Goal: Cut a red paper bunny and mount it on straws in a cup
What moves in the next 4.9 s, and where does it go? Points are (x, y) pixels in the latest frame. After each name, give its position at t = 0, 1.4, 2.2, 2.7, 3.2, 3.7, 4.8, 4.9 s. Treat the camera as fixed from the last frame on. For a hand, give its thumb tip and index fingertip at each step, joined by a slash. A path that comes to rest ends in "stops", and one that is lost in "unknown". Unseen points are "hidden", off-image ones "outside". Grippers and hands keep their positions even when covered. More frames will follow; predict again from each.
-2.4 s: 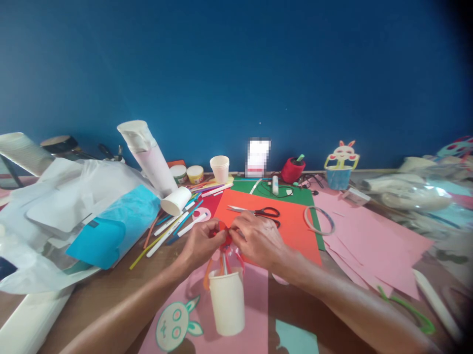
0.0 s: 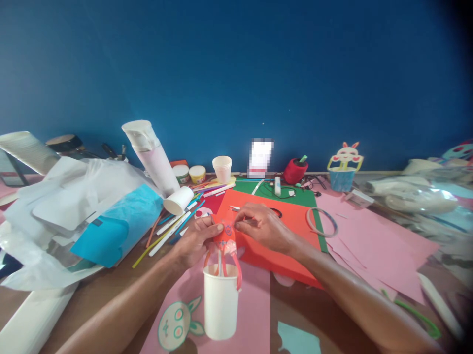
white paper cup with red bunny on straws: (221, 298) (237, 288) (258, 287) (263, 280) (263, 277) (264, 269) (265, 262) (267, 261)
roll of clear tape: hidden hidden hidden (233, 235) (230, 234) (222, 228) (219, 227) (218, 225)
left hand: (224, 226)/(223, 231) (227, 227)/(226, 234) (232, 232)/(233, 242) (224, 224)/(230, 219) (236, 241)/(237, 234) (221, 234)/(225, 230) (218, 231)/(220, 228) (217, 231)/(219, 226)
right hand: (236, 224)/(236, 226) (233, 224)/(237, 235) (240, 225)/(250, 231) (246, 222)/(251, 225) (244, 221)/(249, 225) (248, 212)/(258, 215) stops

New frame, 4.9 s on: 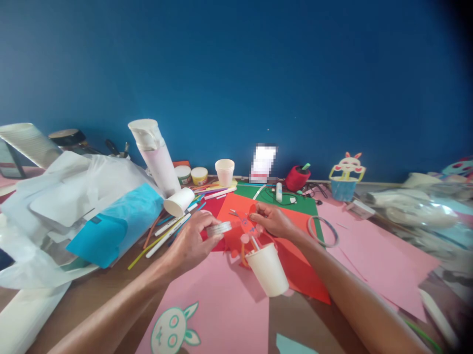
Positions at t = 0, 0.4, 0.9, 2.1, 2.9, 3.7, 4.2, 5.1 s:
white paper cup with red bunny on straws: (268, 268) (267, 268) (269, 265) (262, 277) (256, 290) (246, 291) (242, 286) (243, 287)
roll of clear tape: (219, 229) (218, 228) (218, 228) (226, 228) (228, 231) (227, 231) (236, 221) (234, 225)
left hand: (218, 235)/(220, 230) (216, 233)/(218, 229) (215, 234)/(217, 229) (227, 230)/(226, 225) (228, 229)/(229, 227) (229, 232)/(233, 226) (222, 222)/(224, 228) (229, 231)/(224, 238)
right hand: (250, 215)/(257, 221) (250, 215)/(258, 222) (251, 214)/(258, 219) (243, 223)/(250, 228) (234, 231)/(236, 235) (232, 236)/(241, 238) (242, 225)/(234, 225) (239, 228)/(231, 230)

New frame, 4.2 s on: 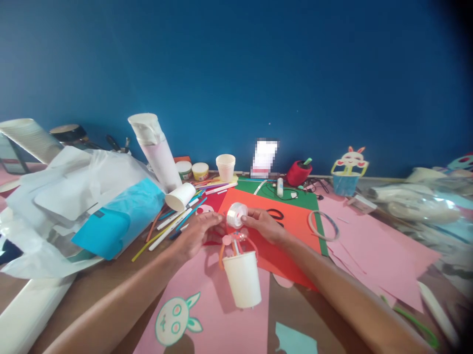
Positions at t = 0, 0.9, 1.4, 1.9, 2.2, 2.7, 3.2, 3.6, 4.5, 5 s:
white paper cup with red bunny on straws: (242, 277) (243, 278) (242, 276) (245, 276) (247, 275) (252, 269) (248, 271) (240, 273) (232, 264) (230, 251)
roll of clear tape: (236, 215) (234, 219) (240, 221) (241, 222) (240, 221) (244, 212) (242, 212) (239, 214) (226, 216) (221, 208)
left hand: (223, 216)/(225, 222) (229, 225)/(225, 232) unknown
right hand: (242, 219)/(235, 220) (239, 222)/(232, 224) (238, 221)/(231, 218) (237, 223)/(232, 223) (237, 220)/(231, 222) (244, 211)/(240, 218) (244, 213)/(240, 219) (242, 214)/(243, 226) (260, 213)/(260, 210) (274, 220)/(265, 212)

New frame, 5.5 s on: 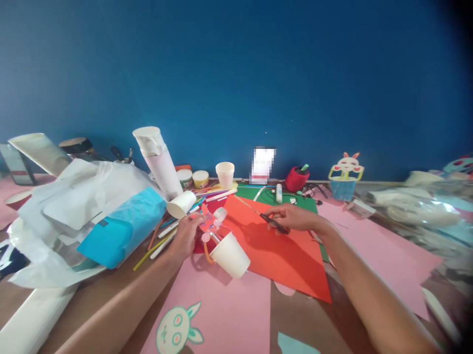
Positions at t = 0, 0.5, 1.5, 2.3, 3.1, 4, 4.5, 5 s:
white paper cup with red bunny on straws: (230, 255) (229, 254) (229, 256) (238, 260) stops
roll of clear tape: (220, 214) (221, 211) (227, 210) (232, 210) (232, 211) (231, 212) (234, 216) (223, 212)
black-handled scissors: (265, 217) (258, 224) (243, 229) (241, 228) (240, 230) (242, 231) stops
left hand: (207, 218)/(205, 219) (206, 217)/(204, 218) (208, 217)/(206, 218) (214, 221)/(210, 222) (215, 222)/(212, 225) stops
right hand: (269, 222)/(263, 222) (271, 231)/(260, 236) (255, 238)/(249, 242) (249, 239)/(246, 241) (244, 241)/(240, 239) (244, 242)/(243, 240) (246, 243)/(244, 241) (251, 240)/(246, 239)

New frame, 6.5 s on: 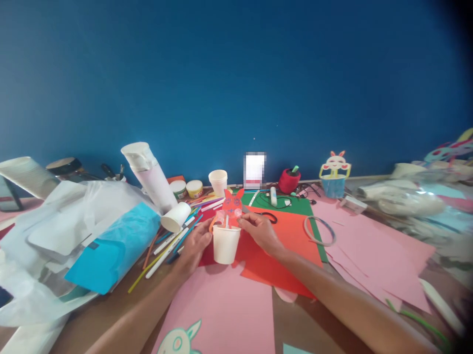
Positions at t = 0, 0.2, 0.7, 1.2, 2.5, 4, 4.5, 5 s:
left hand: (211, 232)/(216, 219) (222, 242)/(220, 221) (216, 235)/(217, 218) (217, 236)/(218, 217) (212, 226)/(224, 220) (211, 226)/(222, 219) (221, 239)/(224, 222) (225, 244)/(225, 222)
right hand: (240, 220)/(240, 226) (240, 218)/(239, 221) (239, 223)/(238, 226) (238, 225)/(237, 232) (230, 239)/(227, 228) (229, 245)/(224, 231) (230, 242)/(226, 230) (230, 241)/(225, 229)

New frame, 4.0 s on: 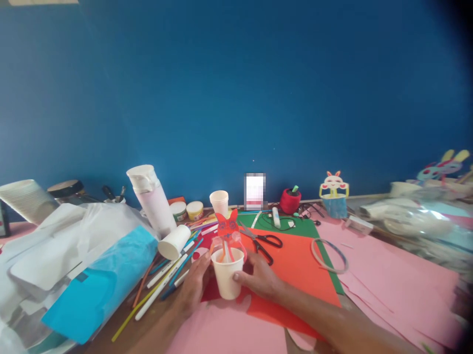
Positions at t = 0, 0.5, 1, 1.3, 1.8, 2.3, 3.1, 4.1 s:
white paper cup with red bunny on straws: (228, 273) (228, 270) (230, 270) (230, 269) (226, 267) (226, 266) (227, 263) (227, 252)
left hand: (212, 251)/(224, 243) (224, 266)/(226, 246) (228, 272)/(227, 247) (229, 277)/(229, 248) (226, 270)/(225, 248) (225, 269)/(224, 245) (228, 274)/(226, 249) (228, 272)/(228, 249)
right hand: (233, 274)/(227, 257) (233, 271)/(228, 256) (233, 269)/(228, 254) (233, 270)/(228, 253) (232, 278)/(227, 252) (232, 277)/(227, 254) (233, 273)/(229, 251) (233, 259)/(229, 239)

